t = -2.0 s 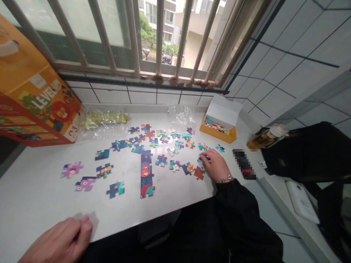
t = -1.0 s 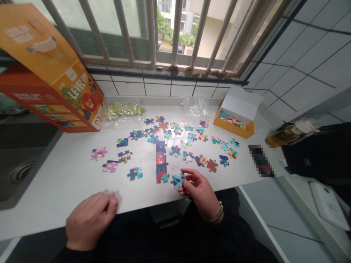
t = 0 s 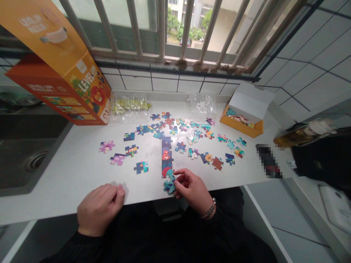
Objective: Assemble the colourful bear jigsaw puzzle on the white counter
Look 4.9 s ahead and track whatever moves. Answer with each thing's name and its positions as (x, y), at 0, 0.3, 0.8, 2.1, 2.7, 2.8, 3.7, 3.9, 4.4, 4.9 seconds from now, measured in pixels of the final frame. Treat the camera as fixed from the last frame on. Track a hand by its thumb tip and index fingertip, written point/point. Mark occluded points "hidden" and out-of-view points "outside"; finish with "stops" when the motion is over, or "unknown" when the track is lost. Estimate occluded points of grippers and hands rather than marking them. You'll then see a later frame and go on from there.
right hand: (173, 182)/(173, 176) (173, 182)/(171, 176) (173, 183)/(175, 182) (171, 186)/(170, 185) (168, 190)/(166, 183) (168, 192)/(166, 183) (172, 190)/(165, 183) (180, 183)/(176, 176) (198, 177)/(199, 183) (200, 177)/(198, 177)

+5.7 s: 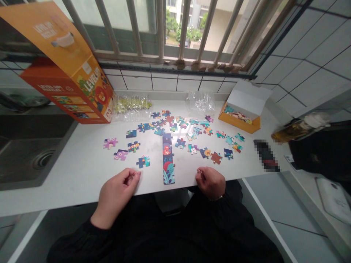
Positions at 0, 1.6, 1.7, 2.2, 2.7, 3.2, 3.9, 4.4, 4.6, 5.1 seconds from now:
left hand: (138, 174)/(133, 182) (171, 215)/(161, 239) (171, 208)/(163, 226) (131, 182)/(134, 173) (133, 180)/(134, 176) (132, 181)/(133, 176) (132, 181)/(134, 177) stops
right hand: (199, 171)/(198, 173) (200, 172)/(199, 174) (199, 172)/(198, 174) (199, 171)/(198, 173) (198, 170)/(197, 172) (232, 147)/(232, 144) (234, 148)/(239, 142) (244, 148)/(245, 150) (243, 147)/(244, 149) (195, 130)/(200, 129)

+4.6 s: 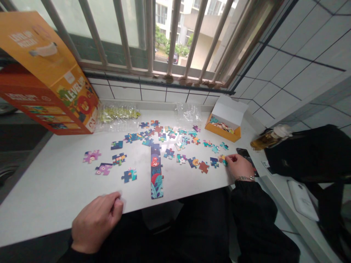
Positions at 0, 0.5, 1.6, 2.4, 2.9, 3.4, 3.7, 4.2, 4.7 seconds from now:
blue leaf-pattern edge puzzle piece: (186, 140) (186, 140) (181, 141) (168, 191) stops
left hand: (117, 199)/(118, 195) (117, 199)/(119, 197) (117, 200)/(119, 200) (117, 200)/(120, 200) (148, 205)/(154, 191) (155, 205)/(162, 193) stops
right hand: (228, 156)/(229, 158) (184, 141)/(189, 139) (182, 145)/(182, 140) (170, 197)/(167, 193) (171, 194)/(171, 178) (169, 198)/(167, 185) (169, 197)/(167, 186) (167, 197)/(167, 194) (177, 187)/(172, 180)

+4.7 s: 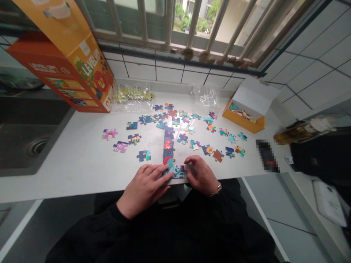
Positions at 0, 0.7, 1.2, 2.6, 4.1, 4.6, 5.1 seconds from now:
reddish-brown puzzle piece: (218, 156) (218, 156) (218, 156) (218, 156) (180, 161) (181, 161) (185, 158)
right hand: (189, 171)/(185, 163) (192, 169)/(186, 169) (189, 170)/(184, 174) (204, 169)/(199, 164) (181, 169)/(183, 161) (181, 169)/(182, 162) (190, 161)/(189, 153)

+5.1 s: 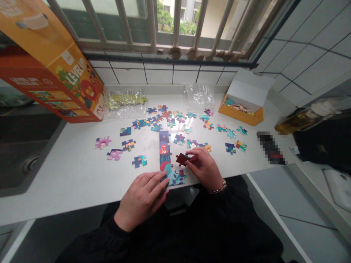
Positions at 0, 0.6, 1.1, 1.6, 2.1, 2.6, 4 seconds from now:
reddish-brown puzzle piece: (182, 159) (189, 158) (182, 157) (176, 163) (175, 163) (175, 163) (175, 167)
right hand: (188, 162)/(186, 154) (192, 156)/(193, 158) (185, 158)/(184, 152) (181, 162)/(178, 159) (180, 164)/(178, 160) (178, 166)/(177, 159) (185, 166)/(178, 153)

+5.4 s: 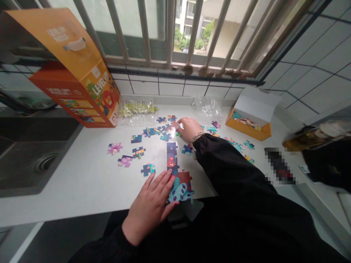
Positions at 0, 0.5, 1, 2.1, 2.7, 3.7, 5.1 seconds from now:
brown and blue puzzle piece: (176, 125) (175, 122) (183, 127) (183, 166) stops
right hand: (179, 127)/(178, 124) (176, 124)/(176, 118) (184, 127)/(186, 126) (185, 163)/(187, 163) (186, 163)/(188, 166) (194, 160)/(189, 157) (192, 159)/(190, 147)

